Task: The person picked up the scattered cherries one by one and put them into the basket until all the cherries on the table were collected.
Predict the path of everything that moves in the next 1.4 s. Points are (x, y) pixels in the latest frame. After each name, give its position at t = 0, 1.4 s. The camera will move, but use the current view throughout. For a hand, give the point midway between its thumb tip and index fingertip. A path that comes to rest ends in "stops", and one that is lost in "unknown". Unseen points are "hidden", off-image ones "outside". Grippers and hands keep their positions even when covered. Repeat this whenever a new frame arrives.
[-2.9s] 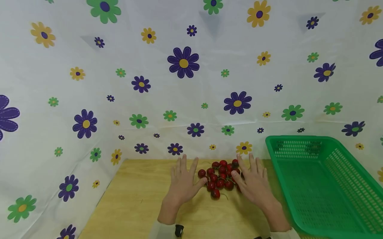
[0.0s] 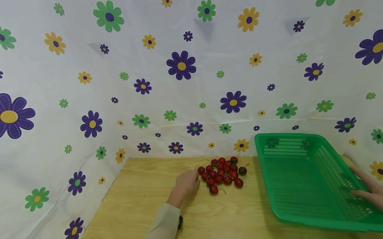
green plastic basket: (311, 178) (290, 179)
red cherry: (205, 176) (222, 158)
left hand: (190, 178) (205, 160)
right hand: (335, 172) (310, 170)

